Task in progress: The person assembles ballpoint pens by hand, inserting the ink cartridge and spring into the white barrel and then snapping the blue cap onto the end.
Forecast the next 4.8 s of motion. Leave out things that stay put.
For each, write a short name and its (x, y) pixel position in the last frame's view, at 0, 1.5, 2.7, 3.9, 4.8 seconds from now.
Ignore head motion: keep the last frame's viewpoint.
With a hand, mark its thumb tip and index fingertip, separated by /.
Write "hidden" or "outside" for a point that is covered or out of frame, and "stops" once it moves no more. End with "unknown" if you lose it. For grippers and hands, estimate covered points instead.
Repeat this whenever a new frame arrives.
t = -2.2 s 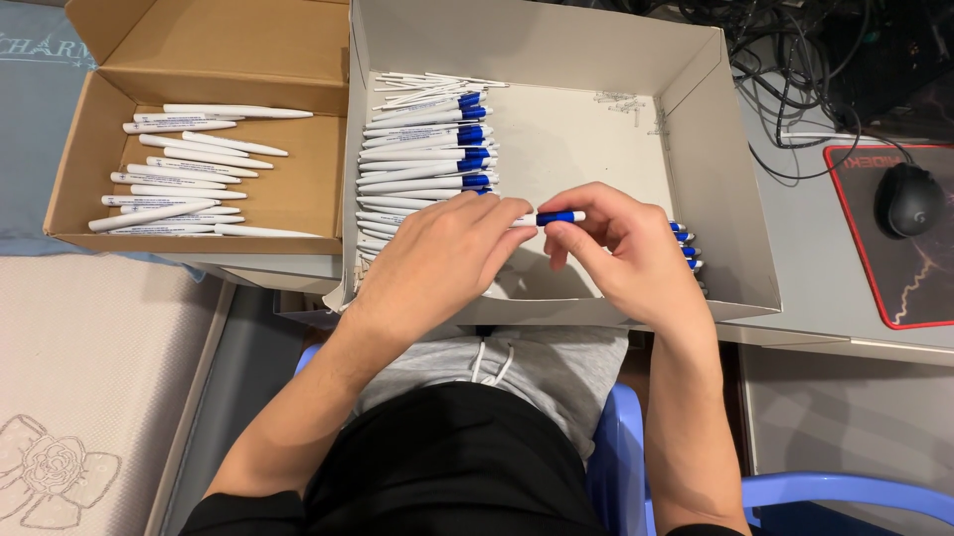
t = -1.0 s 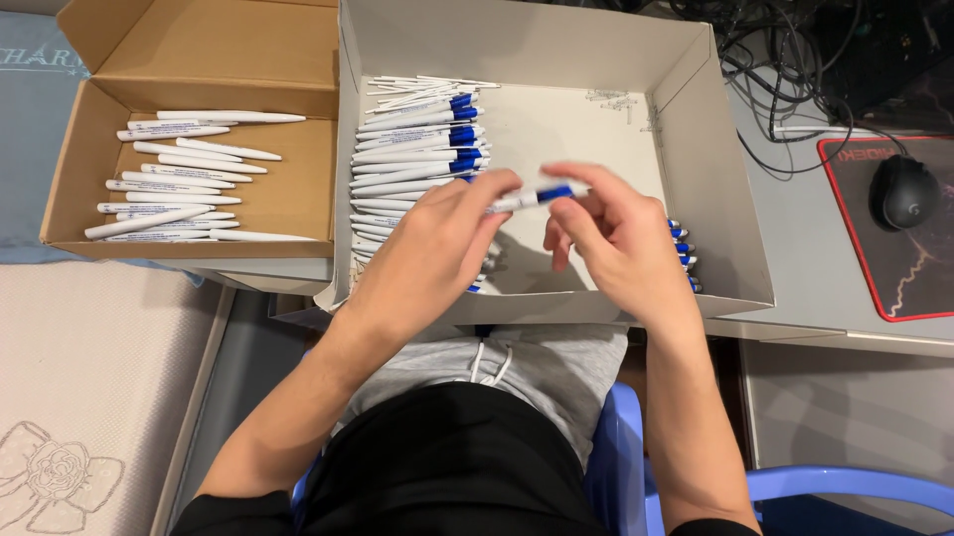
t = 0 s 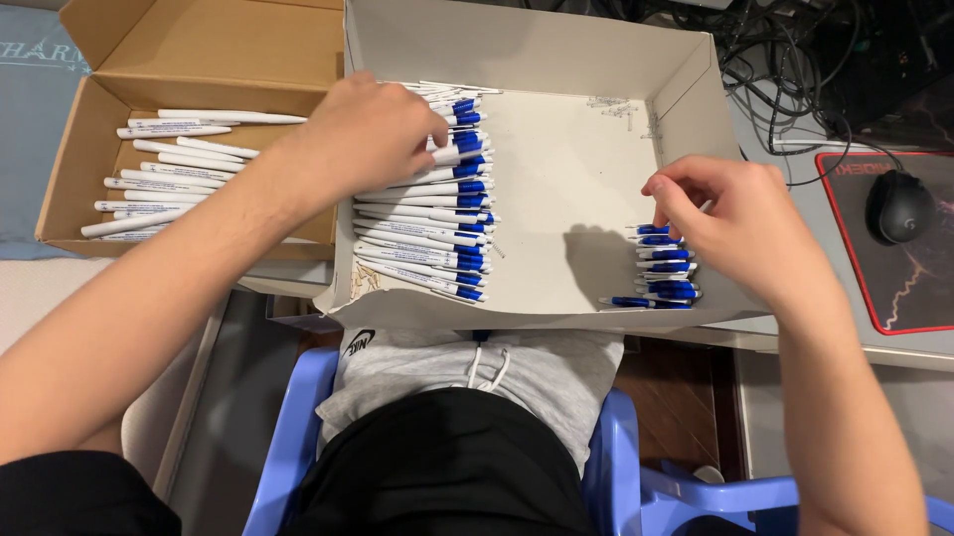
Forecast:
small metal spring: hidden hidden (600, 225) (565, 206) (554, 210)
left hand: (427, 148)/(429, 149) (398, 88)/(403, 97) (393, 74)/(407, 87) (476, 217)/(487, 218) (469, 224)/(487, 223)
right hand: (662, 190)/(649, 215) (560, 244)/(562, 247) (616, 230)/(601, 228) (578, 209)/(571, 200) (570, 217)/(563, 208)

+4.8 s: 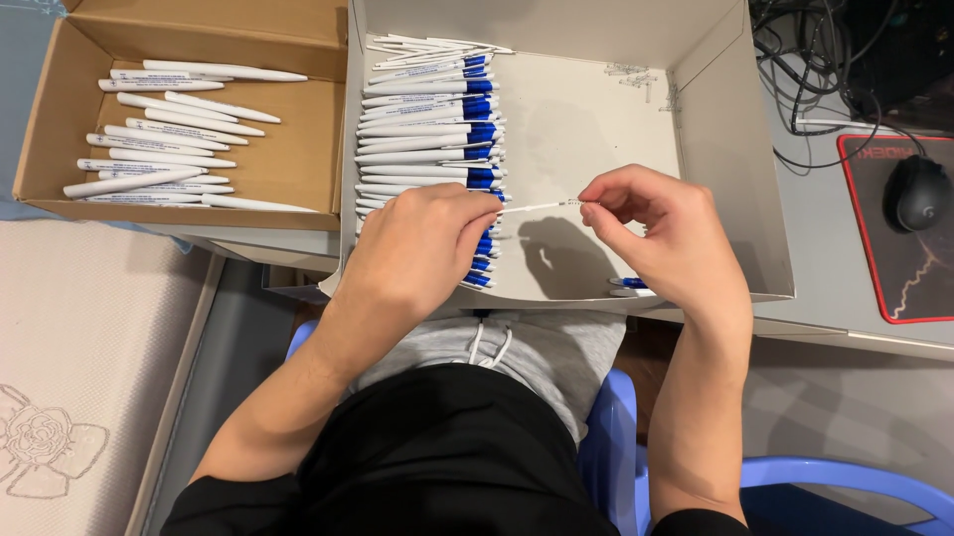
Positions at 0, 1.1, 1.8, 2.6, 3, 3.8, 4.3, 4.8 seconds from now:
thin white ink cartridge: (529, 207) (553, 215) (633, 164) (626, 219) (631, 236) (587, 222) (573, 227) hidden
small metal spring: (574, 201) (575, 213) (646, 130) (604, 209) (592, 225) hidden hidden hidden
white pen barrel: hidden hidden hidden (266, 135) (446, 181) (498, 223) (494, 252) (445, 225)
left hand: (484, 213)/(501, 212) (519, 222)/(544, 219) (355, 126)/(362, 103) (260, 99)/(250, 77) (380, 196)/(384, 180) (448, 238)/(458, 224) (483, 261)/(510, 242) (449, 247)/(453, 234)
right hand: (590, 210)/(584, 200) (581, 187)/(588, 251) (628, 168)/(604, 180) (627, 226)/(606, 221) (615, 238)/(611, 238) (582, 231)/(558, 217) (556, 249)/(546, 196) (658, 276)/(646, 265)

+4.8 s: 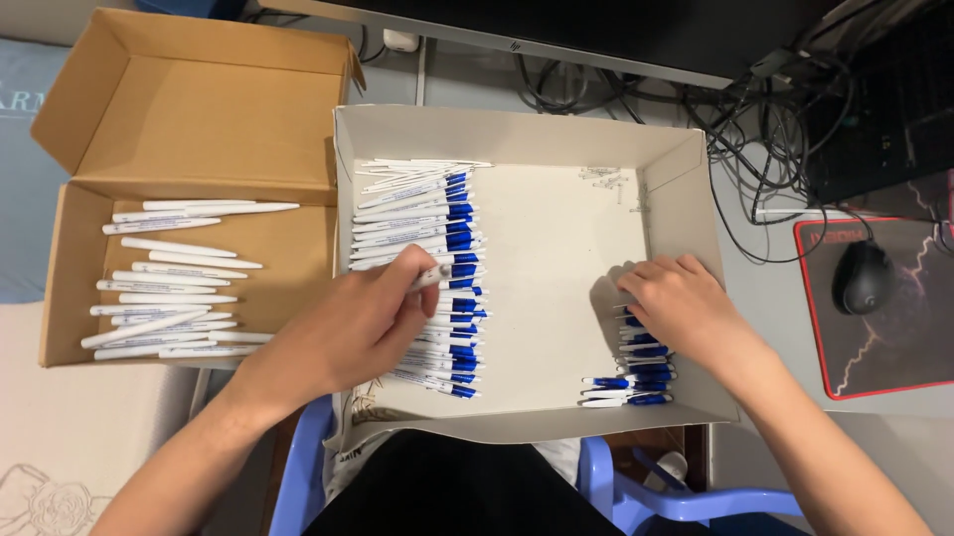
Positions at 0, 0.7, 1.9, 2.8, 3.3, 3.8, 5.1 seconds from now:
white pen barrel: (419, 281) hidden (439, 305) (472, 307) (491, 320) (468, 295) (482, 308)
blue pen cap with white clip: hidden (636, 293) (612, 318) (542, 339) (543, 336) (530, 330) (533, 334)
left hand: (424, 304)/(427, 291) (388, 360)/(384, 377) (455, 333)/(445, 324) (509, 349)/(496, 334) (521, 346)/(509, 329) (520, 326)/(507, 325) (529, 340)/(483, 334)
right hand: (641, 301)/(629, 289) (629, 304)/(633, 296) (608, 326)/(604, 314) (538, 347)/(531, 334) (540, 342)/(537, 334) (532, 349)/(533, 326) (534, 343)/(533, 322)

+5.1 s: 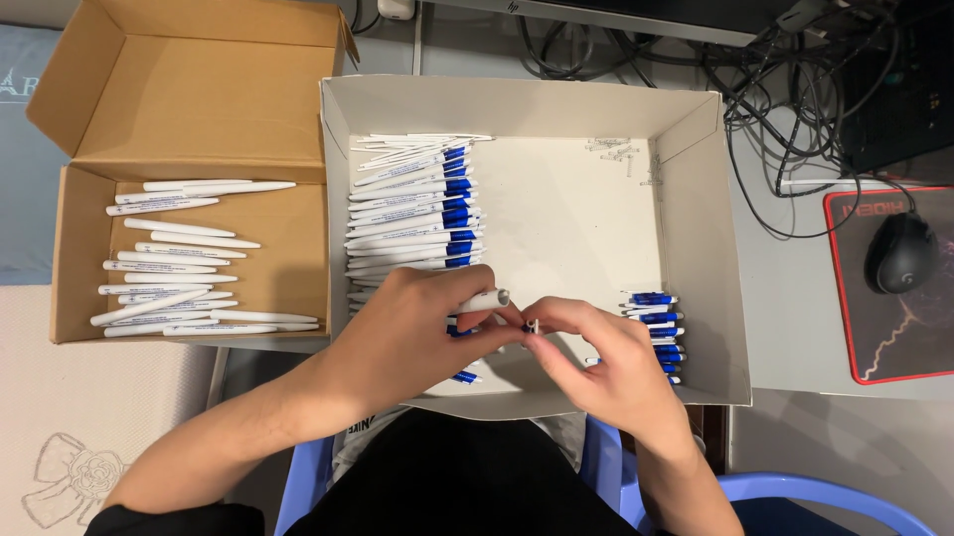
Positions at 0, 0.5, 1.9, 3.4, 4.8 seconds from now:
white pen barrel: (477, 302) (437, 380) (444, 275) (422, 304) (458, 328)
blue pen cap with white clip: (532, 328) (546, 307) (556, 303) (528, 286) (539, 320)
left hand: (526, 335)/(479, 329) (473, 425)/(476, 360) (466, 296)/(453, 263) (437, 310)/(436, 288) (457, 318)/(491, 313)
right hand: (533, 337)/(532, 316) (542, 317)/(543, 295) (559, 290)/(576, 293) (539, 306)/(530, 280) (529, 334)/(506, 290)

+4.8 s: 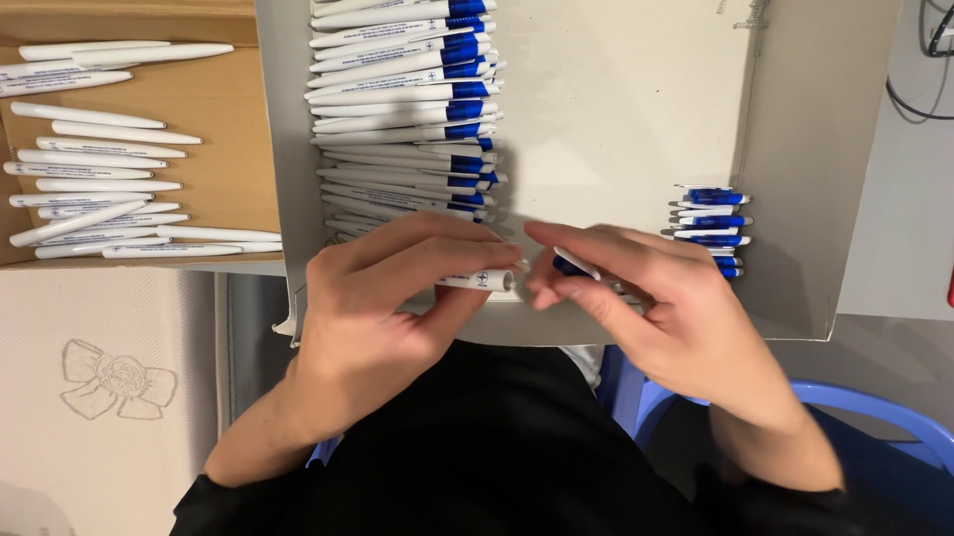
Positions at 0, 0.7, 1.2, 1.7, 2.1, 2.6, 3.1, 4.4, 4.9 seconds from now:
blue pen cap with white clip: (575, 265) (555, 266) (556, 272) (571, 260) (568, 264) (568, 265) (566, 268) (551, 265) (557, 263)
left hand: (461, 262)/(510, 260) (491, 262)/(519, 257) (518, 283)/(516, 269) (496, 270)/(511, 222) (506, 277)/(511, 244) (506, 277)/(511, 248) (506, 277)/(512, 248) (521, 278)/(519, 249) (520, 275)/(512, 247)
right hand: (561, 284)/(530, 221) (540, 290)/(542, 241) (539, 287)/(542, 262) (552, 268)/(551, 244) (546, 274)/(545, 249) (544, 275)/(546, 250) (541, 278)/(537, 251) (568, 259)/(555, 266) (558, 267)/(551, 254)

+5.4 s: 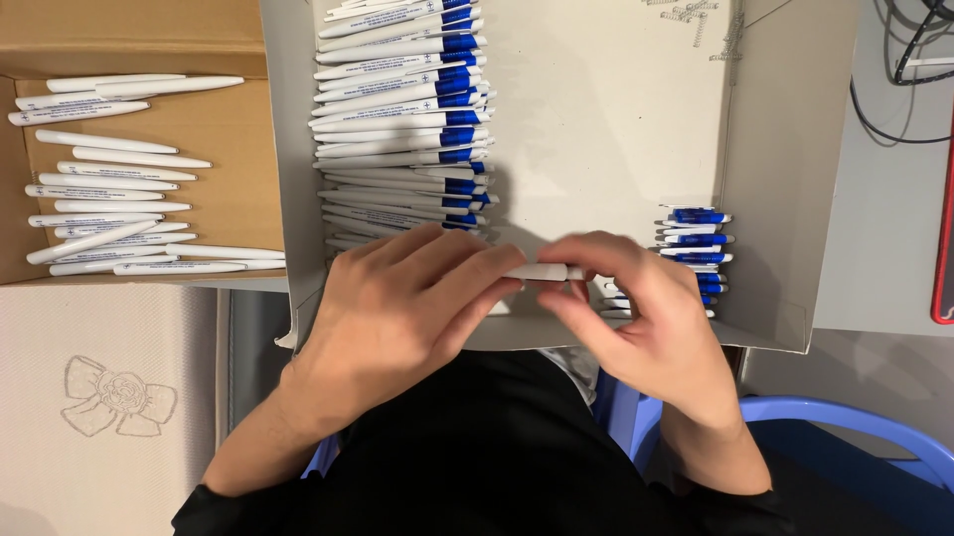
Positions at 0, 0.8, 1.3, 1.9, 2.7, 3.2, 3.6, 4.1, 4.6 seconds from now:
white pen barrel: (474, 274) (474, 276) (470, 277) (475, 282) (476, 278) (480, 273) (493, 287) (402, 134) (405, 112)
blue pen cap with white clip: (549, 272) (549, 274) (557, 280) (554, 283) (557, 276) (553, 274) (571, 313) (473, 128) (467, 109)
left hand: (511, 276)/(508, 264) (514, 282)/(511, 261) (505, 276)/(522, 262) (518, 286)/(518, 270) (492, 289)/(514, 249) (456, 274)/(494, 241) (485, 268)/(530, 259) (416, 136)/(401, 129) (428, 111)/(407, 111)
right hand: (546, 292)/(548, 252) (546, 289)/(546, 262) (544, 296)/(550, 257) (544, 300)/(551, 257) (554, 275)/(552, 268) (549, 292)/(551, 256) (567, 287)/(629, 372) (699, 302)/(663, 344) (687, 256)/(684, 250)

